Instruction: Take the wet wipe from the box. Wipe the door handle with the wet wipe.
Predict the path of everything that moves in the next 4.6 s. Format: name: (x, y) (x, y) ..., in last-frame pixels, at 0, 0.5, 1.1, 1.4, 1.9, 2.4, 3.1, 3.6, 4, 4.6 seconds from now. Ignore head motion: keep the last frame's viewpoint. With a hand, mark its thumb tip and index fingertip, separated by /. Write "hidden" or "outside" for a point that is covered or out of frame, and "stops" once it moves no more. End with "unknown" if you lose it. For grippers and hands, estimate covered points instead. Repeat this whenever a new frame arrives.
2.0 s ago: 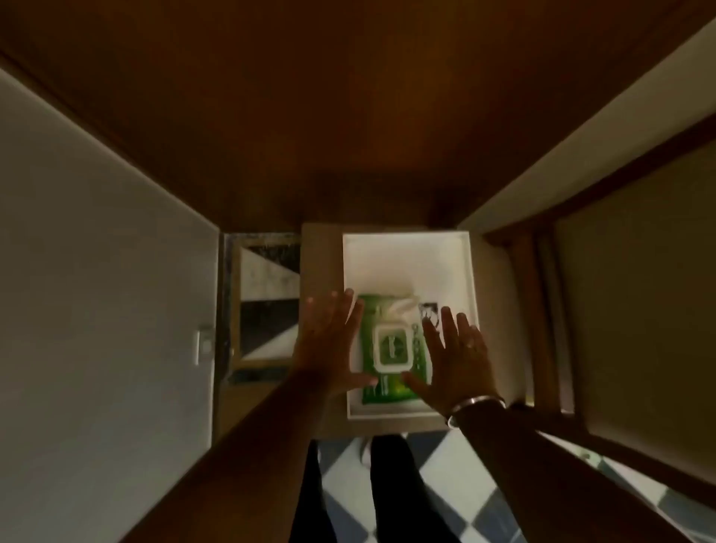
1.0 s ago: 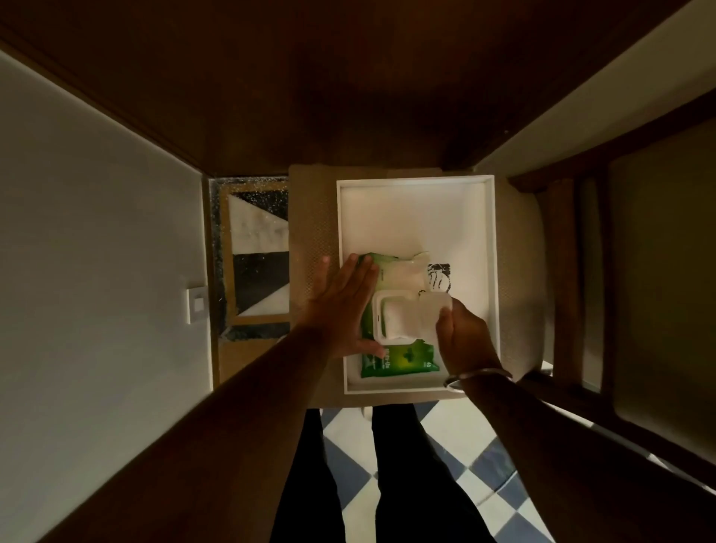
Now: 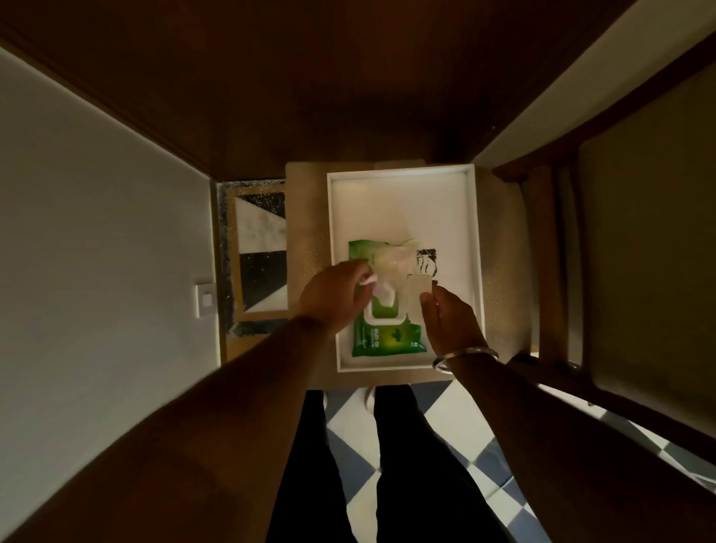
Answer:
white wet wipe: (379, 288) (321, 245) outside hidden hidden hidden hidden hidden hidden hidden
left hand: (377, 284)/(372, 279) (307, 242)/(308, 235) outside unknown
right hand: (425, 293)/(422, 298) (365, 343)/(376, 284) outside unknown

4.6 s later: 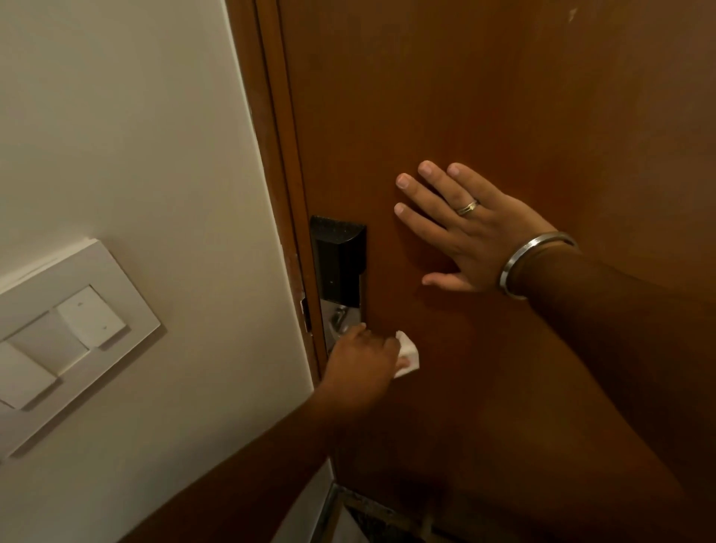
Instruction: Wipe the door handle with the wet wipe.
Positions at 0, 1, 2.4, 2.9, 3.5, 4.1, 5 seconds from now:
white wet wipe: (405, 354) (377, 349) (327, 332) (340, 331) (343, 342) (347, 339) (344, 335)
left hand: (396, 368)/(388, 348) (357, 375)/(367, 344) (322, 342)/(323, 320) (331, 321)/(343, 329) (329, 356)/(335, 323) (332, 371)/(350, 340) (328, 357)/(354, 317)

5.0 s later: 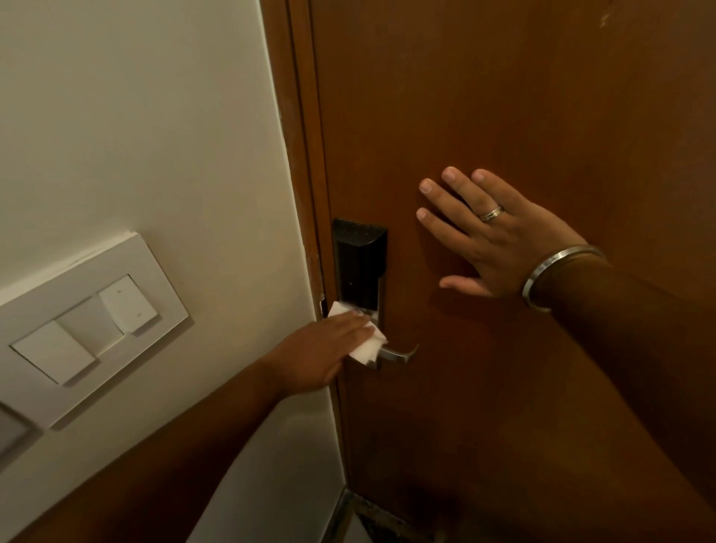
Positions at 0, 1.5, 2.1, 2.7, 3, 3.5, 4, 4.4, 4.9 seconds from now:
white wet wipe: (361, 336) (378, 350) (416, 360) (419, 354) (355, 328) (349, 331) (358, 335) (363, 342) (358, 327)
left hand: (344, 357)/(371, 319) (361, 358)/(368, 334) (389, 368)/(399, 341) (400, 375)/(410, 343) (342, 348)/(344, 321) (346, 356)/(347, 327) (333, 361)/(349, 333) (334, 339)/(358, 328) (352, 338)/(357, 312)

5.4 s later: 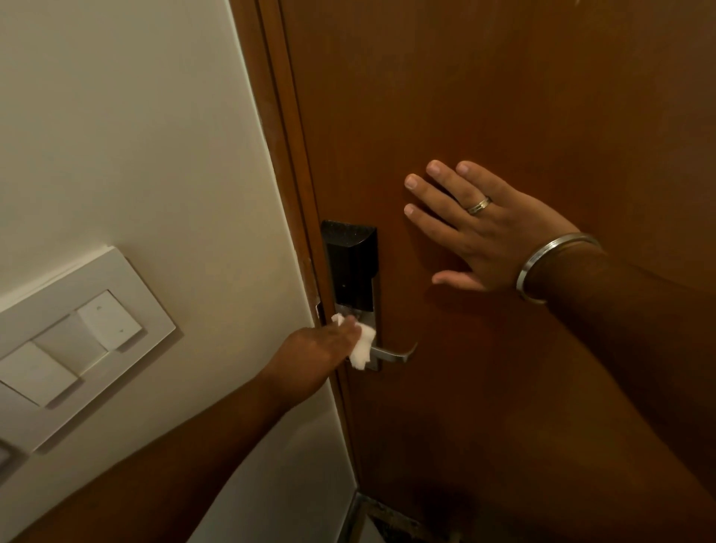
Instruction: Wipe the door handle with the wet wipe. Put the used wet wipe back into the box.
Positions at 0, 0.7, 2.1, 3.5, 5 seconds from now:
white wet wipe: (359, 341) (363, 343) (435, 357) outside outside
left hand: (350, 362)/(349, 334) (335, 358)/(352, 329) (414, 370)/(420, 344) outside outside
right hand: (429, 273)/(404, 192) (430, 273)/(404, 194) (428, 272)/(403, 192) outside outside

